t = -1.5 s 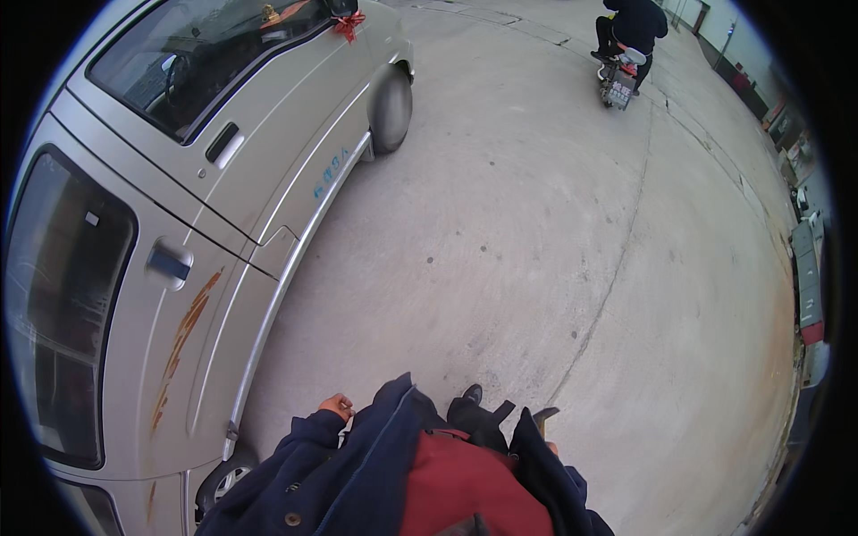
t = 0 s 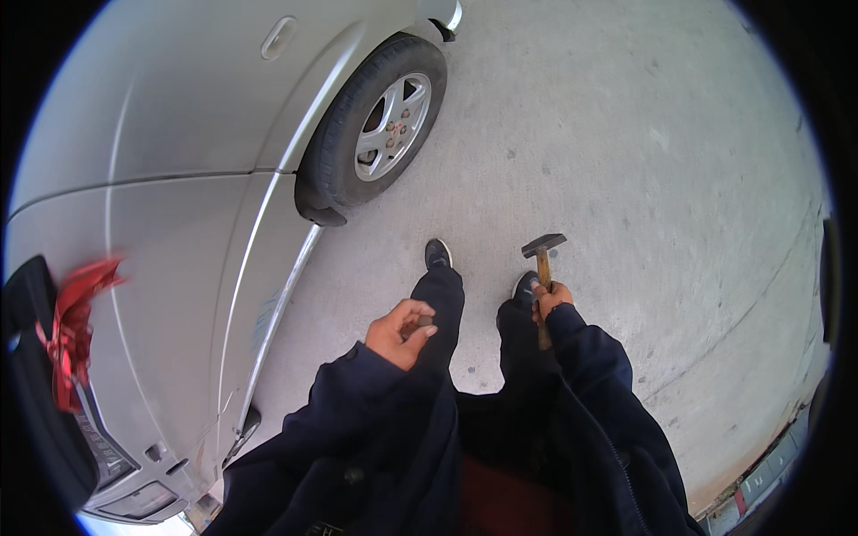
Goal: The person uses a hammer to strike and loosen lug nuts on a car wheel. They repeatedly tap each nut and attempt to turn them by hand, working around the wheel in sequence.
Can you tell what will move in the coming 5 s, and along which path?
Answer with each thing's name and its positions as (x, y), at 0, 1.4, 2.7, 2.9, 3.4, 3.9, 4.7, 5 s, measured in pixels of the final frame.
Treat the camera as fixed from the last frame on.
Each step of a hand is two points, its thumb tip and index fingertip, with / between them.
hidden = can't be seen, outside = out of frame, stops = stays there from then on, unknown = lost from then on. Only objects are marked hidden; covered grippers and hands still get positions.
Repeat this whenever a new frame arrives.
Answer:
wooden-handled hammer: (544, 275) (487, 171) stops
small metal nut: (425, 322) (432, 149) (404, 135) stops
left hand: (431, 330)/(429, 314) (430, 153)/(431, 142) (419, 175)/(413, 173) (418, 175)/(412, 173) (418, 177)/(413, 172) (417, 180)/(411, 173) (417, 187)/(410, 178) (417, 188)/(410, 180)
right hand: (534, 281)/(536, 294) (432, 151)/(431, 150) (406, 135)/(406, 135) stops

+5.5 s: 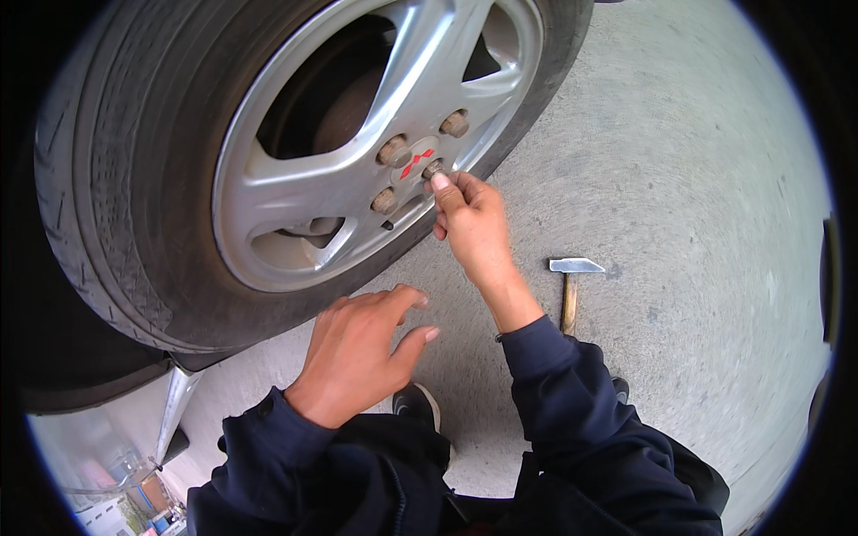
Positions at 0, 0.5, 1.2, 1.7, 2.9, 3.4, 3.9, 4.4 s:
wooden-handled hammer: (570, 299) (570, 299) (570, 299) hidden (535, 247) (519, 220) (512, 238) (514, 221)
small metal nut: (436, 174) (428, 177) (442, 243) hidden (461, 413) (458, 403) (462, 398) (458, 396)
left hand: (428, 333)/(419, 304) (433, 320)/(424, 294) (437, 236)/(438, 249) (439, 234)/(438, 251) (455, 425)/(451, 406) (454, 418)/(449, 395) (454, 412)/(449, 391) (454, 411)/(450, 390)
right hand: (434, 176)/(426, 192) (426, 186)/(436, 198) (442, 262)/(449, 240) (559, 230)/(561, 234) (536, 262)/(553, 248) (520, 237)/(535, 218) (510, 254)/(521, 235) (517, 242)/(526, 224)

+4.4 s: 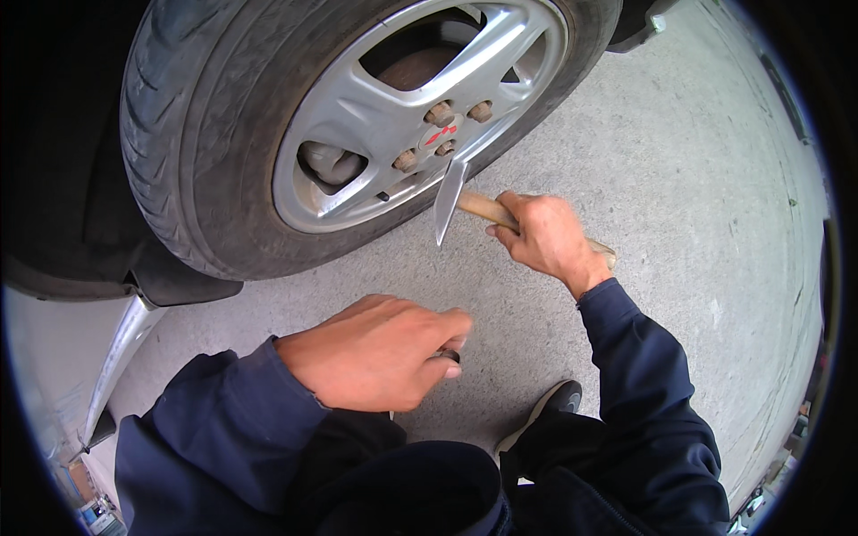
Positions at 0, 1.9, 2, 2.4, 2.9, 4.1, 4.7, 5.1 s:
wooden-handled hammer: (499, 213) (500, 210) (506, 203) (503, 213) (504, 208) (552, 290) stops
small metal nut: (452, 355) (454, 345) (456, 347) (451, 345) (455, 339) (452, 225) (439, 196) (440, 161)
left hand: (448, 371)/(443, 350) (446, 361)/(441, 343) (447, 362)/(442, 343) (447, 358)/(441, 339) (454, 350)/(443, 334) (454, 236)/(451, 221) (436, 210)/(441, 181) (420, 233)/(425, 224)
right hand: (498, 232)/(508, 217) (501, 224)/(506, 211) (503, 222)/(509, 208) (500, 225)/(506, 210) (500, 224)/(505, 207) (488, 261)/(483, 260) (456, 194)/(440, 196) (441, 162)/(443, 164)

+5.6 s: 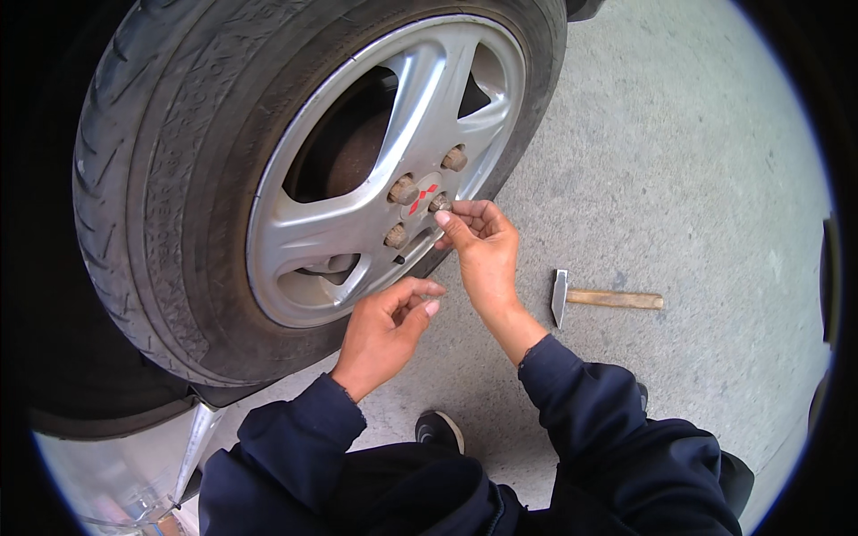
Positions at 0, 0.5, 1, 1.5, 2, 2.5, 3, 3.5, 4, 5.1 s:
left hand: (431, 308)/(440, 295) (435, 313)/(443, 298) (437, 318)/(442, 305) (444, 322)/(445, 310) (445, 323)/(446, 312) (444, 323)/(445, 312) stops
right hand: (439, 213)/(449, 209) (441, 214)/(449, 208) (444, 211)/(450, 208) (454, 206)/(450, 210) (453, 201)/(442, 217) (456, 198)/(438, 217) (456, 196)/(439, 219) (449, 198)/(436, 217) (453, 199)/(434, 220) (448, 204)/(433, 227)

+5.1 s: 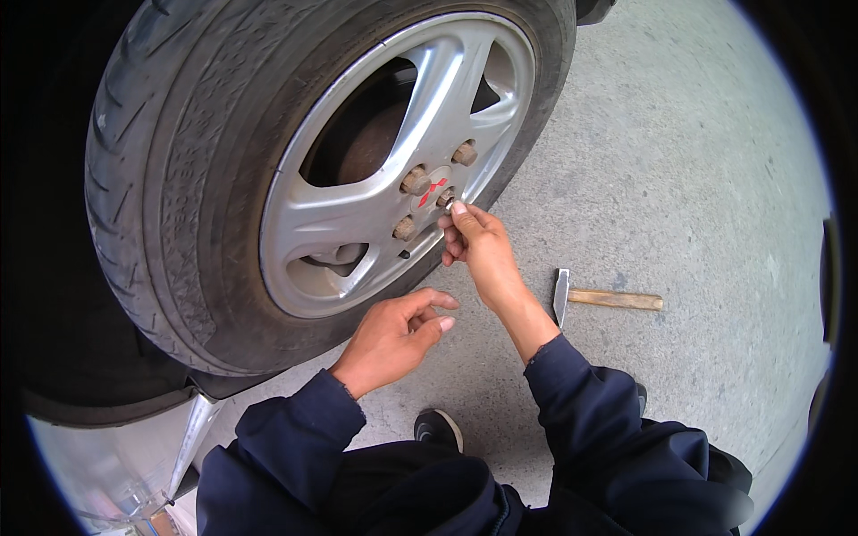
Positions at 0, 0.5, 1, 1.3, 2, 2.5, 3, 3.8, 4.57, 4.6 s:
wooden-handled hammer: (598, 299) (598, 299) (598, 299) (598, 299) (598, 299) (598, 299) (598, 299) (594, 297) (564, 303) (559, 301)
small metal nut: (450, 204) (453, 202) (448, 203) (440, 209) (434, 215) (436, 215) (433, 214) (465, 251) (409, 315) (406, 313)
left hand: (447, 325)/(451, 309) (447, 327)/(451, 311) (441, 299)/(447, 279) (435, 260)/(440, 248) (424, 222)/(447, 235) (423, 220)/(444, 233) (420, 217)/(443, 233) (454, 244)/(470, 252) (413, 327)/(407, 310) (412, 325)/(405, 308)
right hand: (454, 200)/(438, 223) (455, 198)/(439, 215) (449, 201)/(437, 220) (442, 210)/(436, 224) (438, 214)/(433, 222) (441, 215)/(438, 214) (441, 213)/(438, 219) (591, 301)/(597, 285) (581, 312)/(587, 296) (576, 312)/(581, 294)

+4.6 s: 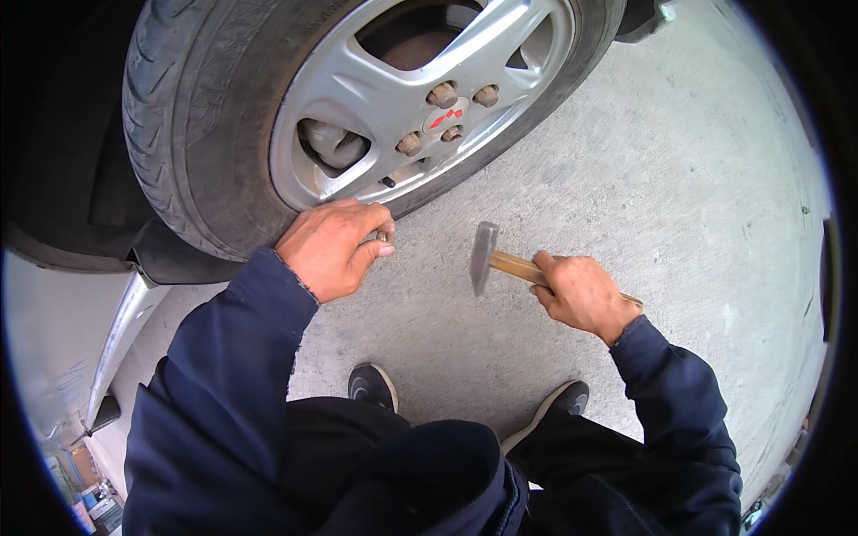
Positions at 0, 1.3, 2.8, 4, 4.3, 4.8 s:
wooden-handled hammer: (528, 271) (508, 224) (520, 216) (520, 216) (521, 226) (520, 198)
right hand: (540, 288)/(549, 272) (525, 237)/(506, 205) (539, 223)/(517, 192) (529, 222)/(510, 192) (532, 228)/(511, 198) (526, 223)/(507, 189)

